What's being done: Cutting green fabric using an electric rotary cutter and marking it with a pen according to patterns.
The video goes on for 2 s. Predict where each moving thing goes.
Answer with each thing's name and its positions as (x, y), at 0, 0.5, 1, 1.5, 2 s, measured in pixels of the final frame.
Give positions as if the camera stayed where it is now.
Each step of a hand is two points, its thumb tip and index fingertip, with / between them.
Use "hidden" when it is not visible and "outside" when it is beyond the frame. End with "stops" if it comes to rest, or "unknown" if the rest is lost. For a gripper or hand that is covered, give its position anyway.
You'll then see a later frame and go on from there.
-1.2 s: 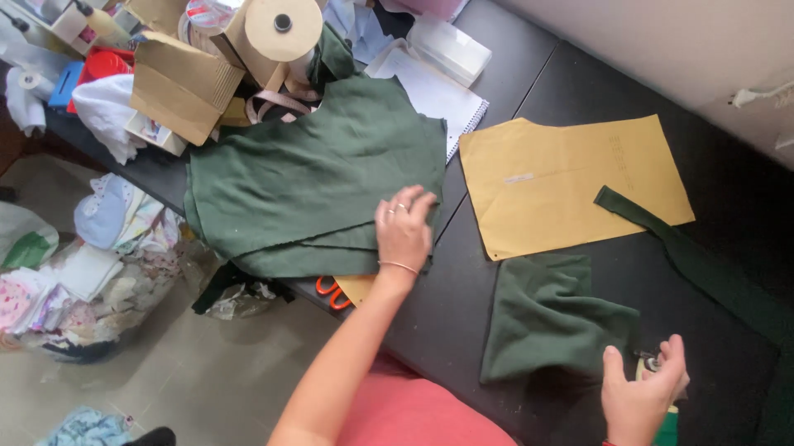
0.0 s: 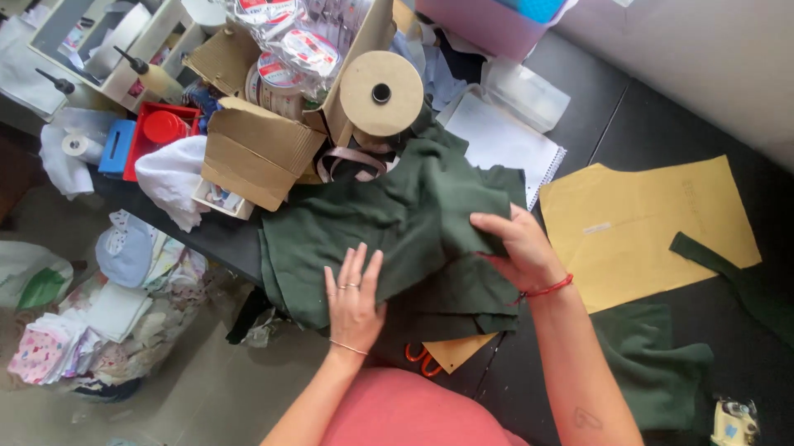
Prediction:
dark green cut fabric panels: (397, 223) (480, 148) (408, 246) (438, 243) (465, 207)
left hand: (371, 297)/(380, 256) (251, 188)/(290, 179) (325, 317)/(348, 295) (368, 238)/(408, 233) (292, 163)/(332, 144)
right hand: (470, 219)/(471, 206) (617, 133)/(618, 104) (517, 303)/(538, 281) (463, 298)/(482, 257) (643, 203)/(640, 195)

